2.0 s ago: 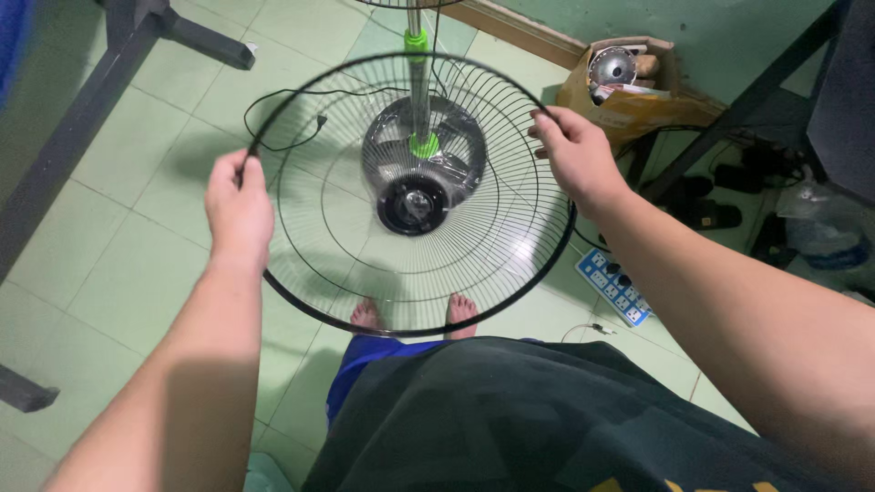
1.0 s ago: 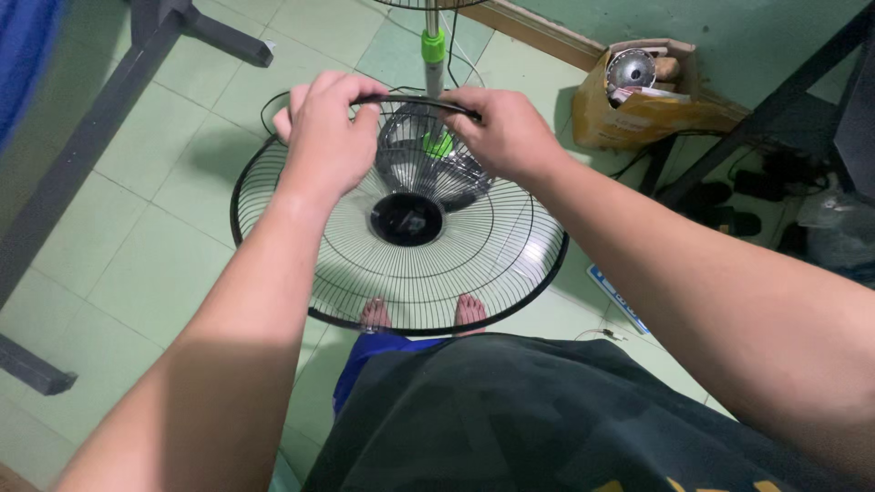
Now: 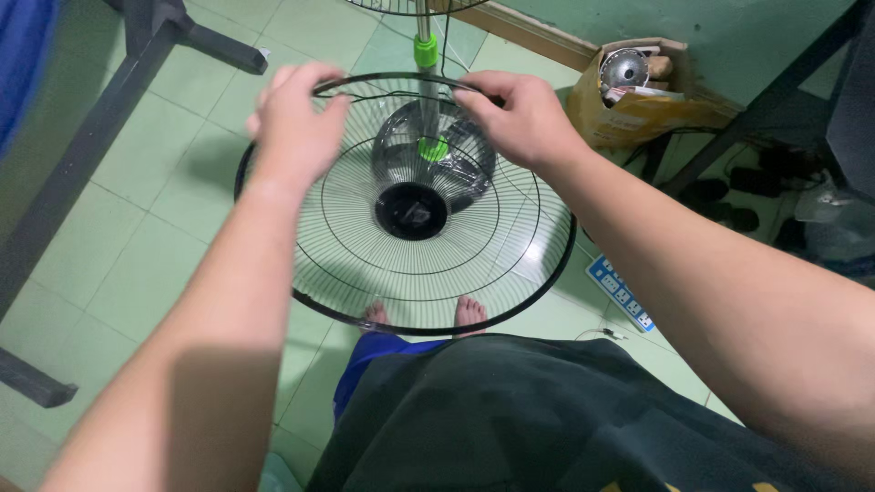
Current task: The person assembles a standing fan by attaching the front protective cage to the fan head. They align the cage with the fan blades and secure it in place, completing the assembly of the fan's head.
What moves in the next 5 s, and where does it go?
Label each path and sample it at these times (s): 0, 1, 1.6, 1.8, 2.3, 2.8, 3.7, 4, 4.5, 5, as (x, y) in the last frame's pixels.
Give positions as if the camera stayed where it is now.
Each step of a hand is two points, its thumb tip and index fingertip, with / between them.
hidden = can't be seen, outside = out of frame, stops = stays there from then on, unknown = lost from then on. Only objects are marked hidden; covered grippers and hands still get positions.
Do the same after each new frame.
black wire front fan cage: (410, 209) (408, 208) (417, 207) (423, 210) (433, 189) (422, 195) (404, 173) (407, 160) (420, 138) (427, 200)
left hand: (345, 100)/(342, 79) (381, 92)/(382, 76) (373, 86)/(389, 70) (371, 84)/(391, 72) (374, 63)/(394, 48) (286, 67)/(288, 60) (307, 1)/outside (321, 13)/(331, 1) (406, 64)/(418, 45) (348, 109)/(351, 92)
right hand: (460, 96)/(459, 85) (469, 112)/(458, 92) (466, 96)/(466, 81) (469, 90)/(468, 79) (464, 62)/(475, 58) (514, 62)/(511, 65) (512, 37)/(505, 34) (500, 33)/(506, 35) (453, 61)/(449, 23) (487, 104)/(486, 87)

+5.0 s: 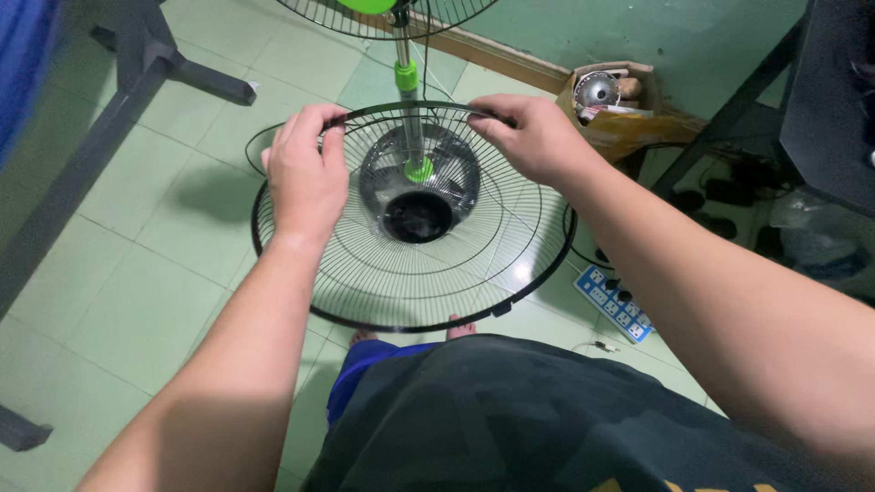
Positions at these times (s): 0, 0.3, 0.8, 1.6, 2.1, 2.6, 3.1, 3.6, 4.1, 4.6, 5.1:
black wire front fan cage: (417, 216) (416, 216) (426, 198) (417, 177) (422, 168) (414, 203) (430, 188) (419, 184) (415, 183) (380, 185) (393, 193)
left hand: (338, 131)/(340, 115) (349, 116)/(349, 103) (310, 114)/(301, 92) (326, 29)/(313, 16) (351, 58)/(346, 48) (352, 67)/(348, 59) (261, 132)/(259, 125) (245, 91)/(248, 82) (263, 97)/(263, 87) (335, 119)/(338, 103) (327, 97)/(325, 83)
right hand: (470, 123)/(469, 107) (466, 111)/(462, 93) (491, 91)/(488, 76) (539, 50)/(526, 43) (503, 51)/(503, 31) (482, 69)/(484, 61) (545, 50)/(538, 56) (549, 56)/(539, 66) (552, 86)/(543, 84) (465, 119)/(467, 103) (461, 79)/(456, 66)

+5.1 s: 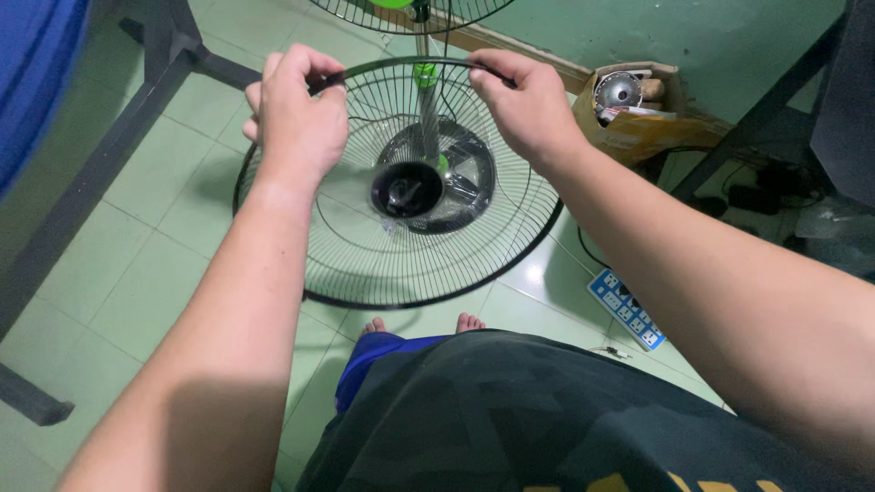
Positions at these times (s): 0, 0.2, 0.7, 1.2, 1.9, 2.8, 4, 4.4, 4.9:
black wire front fan cage: (405, 189) (411, 206) (398, 152) (414, 200) (410, 196) (423, 142) (368, 146) (389, 178) (402, 194)
left hand: (340, 91)/(339, 77) (342, 109)/(340, 97) (351, 80)/(351, 62) (363, 107)/(364, 88) (339, 83)/(342, 69) (264, 198)/(276, 199) (165, 165)/(168, 151) (206, 128)/(205, 110) (247, 166)/(245, 143)
right hand: (475, 75)/(470, 61) (469, 86)/(464, 75) (471, 69)/(462, 45) (469, 88)/(468, 79) (461, 77)/(457, 61) (599, 53)/(590, 56) (547, 72)/(540, 76) (483, 63)/(482, 65) (469, 38)/(471, 39)

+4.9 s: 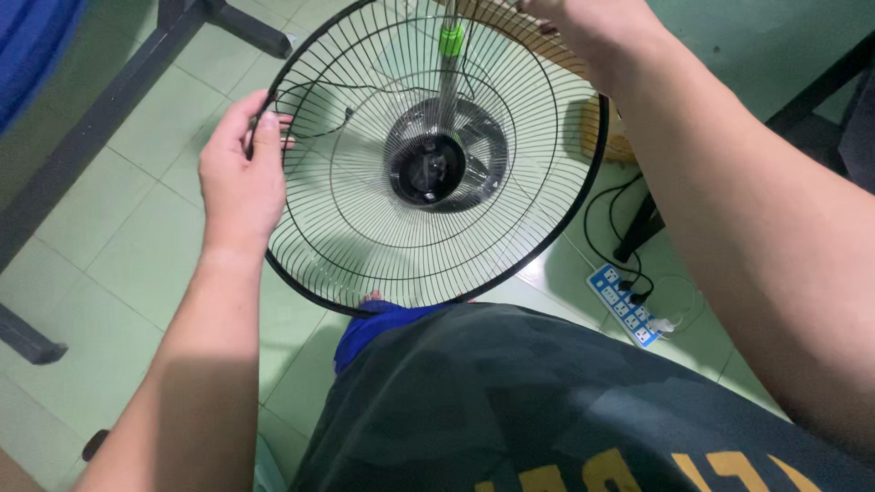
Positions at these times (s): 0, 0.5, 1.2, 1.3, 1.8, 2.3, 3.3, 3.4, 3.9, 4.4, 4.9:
black wire front fan cage: (428, 167) (437, 172) (439, 173) (435, 168) (413, 145) (443, 160) (448, 169) (446, 169) (450, 131) (450, 142) (463, 142)
left hand: (270, 118)/(269, 94) (297, 134)/(294, 121) (304, 120)/(299, 112) (299, 106)/(294, 96) (304, 47)/(297, 37) (368, 63)/(358, 53) (383, 38)/(388, 22) (366, 34)/(359, 16) (264, 139)/(269, 142) (268, 114)/(270, 121) (281, 139)/(286, 148)
right hand: (521, 5)/(522, 7) (522, 38)/(528, 31) (523, 41)/(523, 37) (526, 35)/(525, 26) (517, 54)/(516, 30) (547, 71)/(538, 53) (541, 71)/(543, 58) (550, 64)/(550, 54) (633, 44)/(619, 49) (635, 57)/(622, 66) (651, 79)/(637, 76)

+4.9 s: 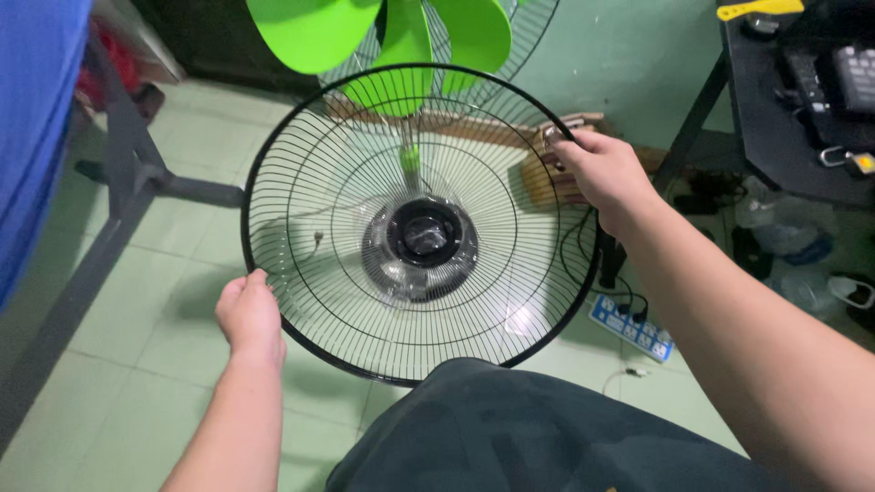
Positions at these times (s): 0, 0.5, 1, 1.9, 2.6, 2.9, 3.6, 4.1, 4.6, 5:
black wire front fan cage: (424, 230) (424, 219) (396, 223) (366, 211) (216, 280) (322, 260) outside outside outside outside
left hand: (260, 272)/(266, 278) (243, 255)/(264, 261) (213, 247)/(231, 231) (185, 165)/(213, 158) (143, 216)/(174, 196) (134, 196)/(177, 172) outside outside outside outside
right hand: (554, 144)/(544, 144) (580, 163)/(563, 149) (550, 216)/(541, 195) (519, 279)/(523, 243) (514, 229)/(509, 214) (555, 177)/(550, 176) (684, 13)/(615, 50) outside outside outside

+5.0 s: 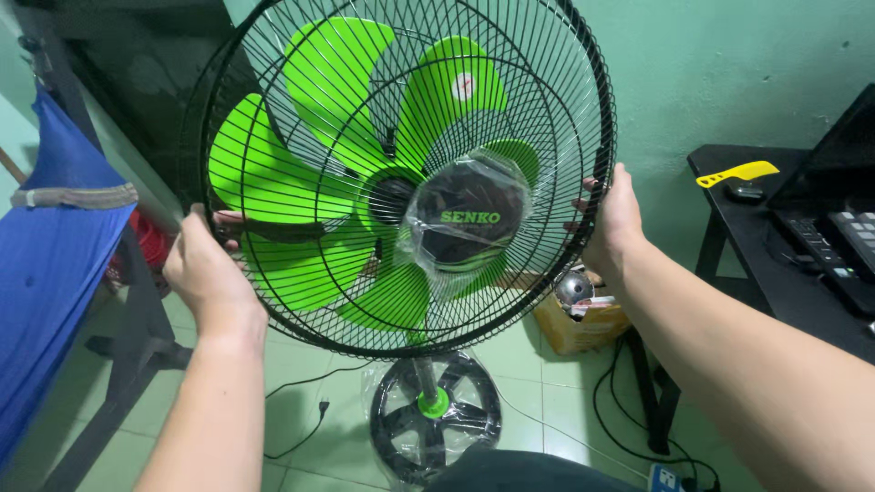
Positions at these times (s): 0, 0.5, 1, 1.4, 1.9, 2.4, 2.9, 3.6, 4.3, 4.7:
black wire front fan cage: (440, 198) (437, 194) (431, 200) (430, 201) (429, 204) (419, 203) (418, 204) (423, 207) stops
left hand: (191, 208)/(225, 213) (186, 235)/(188, 209) (186, 234)/(210, 247) (189, 228)/(222, 244) (190, 227)/(213, 226) (175, 218)/(204, 217) (173, 216)/(212, 207) (170, 197)/(189, 181) (172, 130)/(213, 159) (161, 117)/(213, 133)
right hand: (619, 160)/(581, 178) (599, 154)/(576, 172) (581, 159)/(560, 175) (591, 149)/(565, 165) (588, 150)/(566, 172) (586, 161)/(568, 173) (594, 155)/(566, 178) (593, 164)/(573, 179) (598, 167)/(573, 177) (596, 170)/(573, 180)

